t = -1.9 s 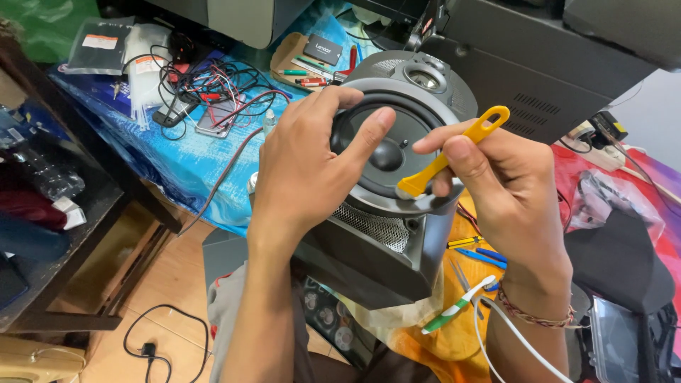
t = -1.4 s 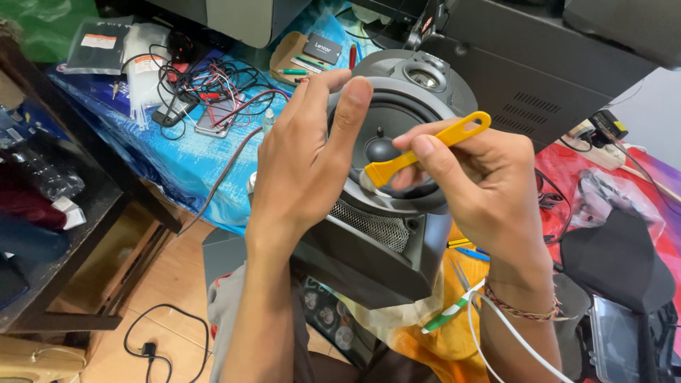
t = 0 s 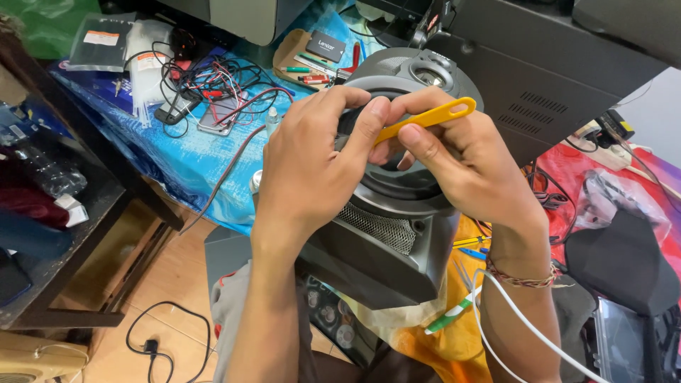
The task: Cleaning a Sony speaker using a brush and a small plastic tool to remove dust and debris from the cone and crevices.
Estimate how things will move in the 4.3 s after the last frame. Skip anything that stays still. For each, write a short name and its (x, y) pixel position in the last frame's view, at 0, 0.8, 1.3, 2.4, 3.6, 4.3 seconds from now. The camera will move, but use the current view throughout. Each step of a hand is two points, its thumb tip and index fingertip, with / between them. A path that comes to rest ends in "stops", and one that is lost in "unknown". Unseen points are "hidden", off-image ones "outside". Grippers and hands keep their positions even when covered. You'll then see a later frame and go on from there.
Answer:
yellow-handled brush: (415, 122) (410, 128) (403, 110) (456, 95) (478, 167) (526, 190)
left hand: (378, 105)/(375, 116) (387, 114)/(368, 106) (385, 114)/(366, 104) (389, 118)/(367, 106) (391, 121)/(369, 107) (411, 147)/(379, 110)
right hand: (402, 130)/(384, 120) (387, 138)/(394, 134) (389, 114)/(394, 113) (445, 88)/(454, 106) (407, 146)/(431, 185) (560, 147)/(496, 168)

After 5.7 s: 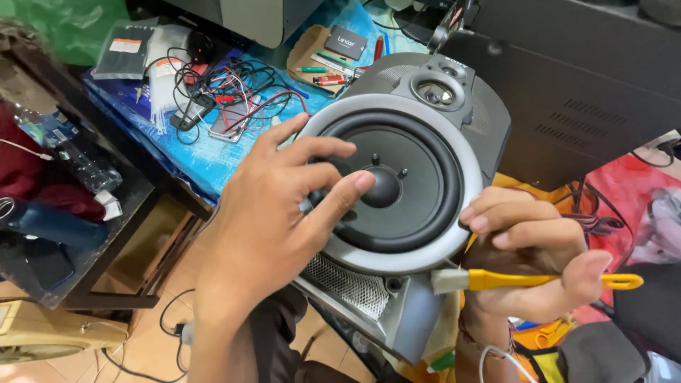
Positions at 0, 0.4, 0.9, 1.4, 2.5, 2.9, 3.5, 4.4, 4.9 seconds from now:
yellow-handled brush: (532, 281) (529, 281) (529, 280) (530, 279) (559, 264) (584, 237) (511, 208) (598, 219) (556, 241)
left hand: (362, 185)/(345, 213) (365, 183)/(333, 216) (374, 196)/(356, 182) (377, 195)/(336, 219) (381, 222)/(364, 211) (368, 208)/(370, 195) (364, 192)/(357, 186) (350, 183)/(335, 217) (486, 308)/(485, 260)
right hand: (600, 266)/(503, 243) (583, 261)/(505, 244) (579, 258)/(505, 244) (580, 258)/(506, 243) (633, 286)/(534, 225) (666, 243)/(577, 211) (507, 174)/(498, 198) (603, 176)/(582, 198) (537, 229)/(521, 225)

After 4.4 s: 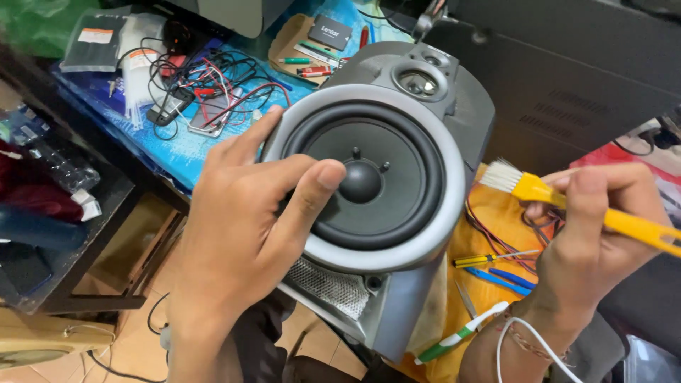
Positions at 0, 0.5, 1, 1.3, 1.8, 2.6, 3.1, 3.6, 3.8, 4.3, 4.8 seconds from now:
yellow-handled brush: (585, 210) (543, 232) (578, 246) (555, 231) (560, 166) (552, 188) (547, 279) (516, 364) (474, 344) (439, 339) (230, 262)
gray Sony speaker: (364, 203) (374, 209) (412, 228) (389, 215) (405, 201) (403, 211) (413, 225) (388, 261) (358, 251) (264, 283) (208, 289)
left hand: (330, 177)/(316, 212) (474, 302)/(472, 254) (502, 316)/(465, 219) (488, 284)/(474, 225) (496, 232)/(491, 181) (419, 223)/(481, 161) (389, 248)/(437, 214) (315, 374)/(286, 316) (218, 319)/(192, 257) (155, 329)/(151, 258) (54, 320)/(99, 237)
right hand: (590, 166)/(569, 189) (524, 220)/(509, 217) (615, 228)/(530, 241) (547, 230)/(525, 218) (580, 146)/(538, 164) (547, 187)/(516, 178) (534, 272)/(511, 287) outside/(473, 352) (489, 371)/(430, 323) (432, 348)/(402, 317) (193, 271)/(200, 254)

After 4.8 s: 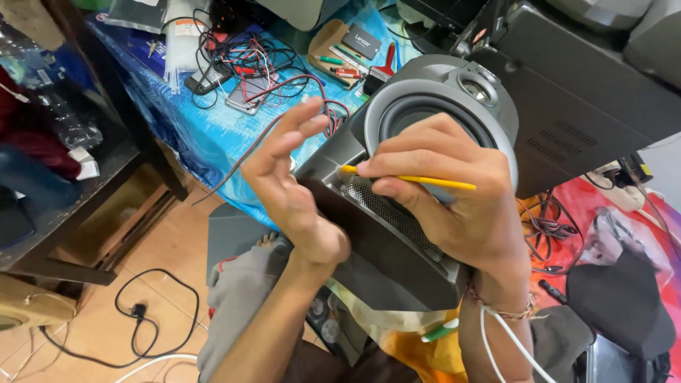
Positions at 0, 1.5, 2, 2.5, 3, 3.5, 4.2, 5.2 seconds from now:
yellow-handled brush: (402, 177) (450, 188) (499, 181) (565, 194) (563, 193) (561, 191) (576, 236) (450, 291)
gray Sony speaker: (404, 186) (408, 180) (417, 177) (432, 180) (437, 178) (437, 176) (435, 185) (430, 209)
left hand: (292, 191)/(298, 143) (333, 222)/(346, 182) (359, 224)/(373, 182) (407, 246)/(410, 194) (420, 237)/(415, 197) (448, 264)/(443, 225) (449, 264)/(422, 258) (463, 234)/(434, 280)
right hand: (375, 178)/(366, 172) (441, 172)/(442, 219) (500, 170)/(469, 200) (612, 170)/(541, 210) (608, 171)/(533, 212) (608, 168)/(534, 211) (605, 228)/(550, 247) (384, 300)/(447, 256)

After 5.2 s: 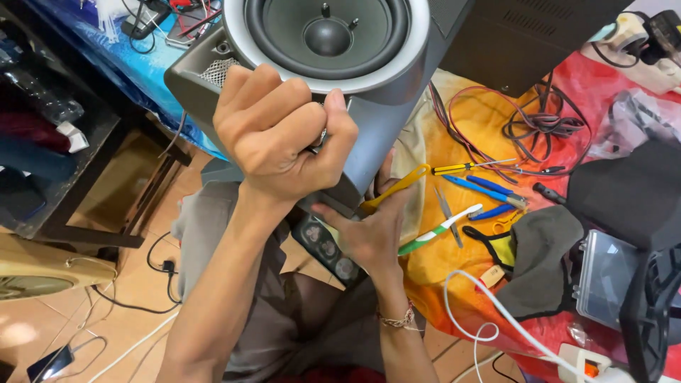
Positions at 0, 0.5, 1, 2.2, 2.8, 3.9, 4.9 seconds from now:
yellow-handled brush: (392, 189) (396, 191) (393, 205) (369, 232) hidden hidden hidden
gray Sony speaker: (325, 85) (329, 83) (310, 102) (280, 114) (291, 102) (246, 85) (319, 96)
left hand: (324, 91)/(293, 149) (332, 85)/(297, 150) (345, 202)/(308, 152) (300, 212)/(292, 187) (307, 212)/(298, 185) (162, 118)/(170, 89) (178, 124)/(182, 97)
right hand: (314, 205)/(393, 155) (324, 203)/(395, 162) (344, 203)/(385, 184) (322, 206)/(360, 226) (403, 179)/(388, 188) (152, 126)/(153, 82) outside

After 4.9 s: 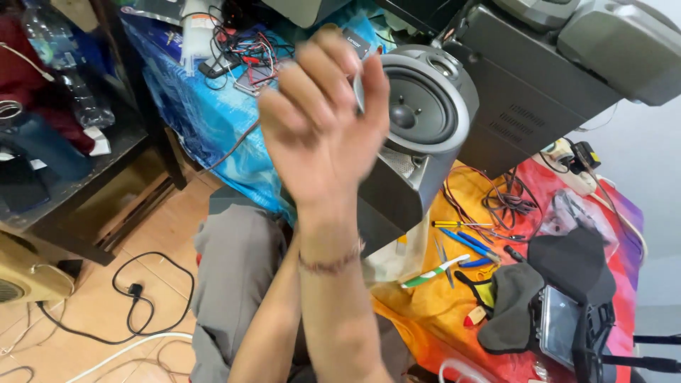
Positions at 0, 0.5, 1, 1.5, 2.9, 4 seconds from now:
gray Sony speaker: (396, 149) (370, 147) (367, 133) (366, 128) (381, 125) (384, 137)
left hand: (294, 149)/(294, 132) (286, 149)/(286, 135) (282, 142)/(292, 131) (273, 135)/(290, 129) (292, 142)/(308, 138) (291, 141)/(309, 152)
right hand: (369, 60)/(356, 76) (282, 153)/(289, 138) (308, 163)/(299, 132) (305, 159)/(303, 130) (324, 153)/(338, 135) (319, 151)/(311, 128)

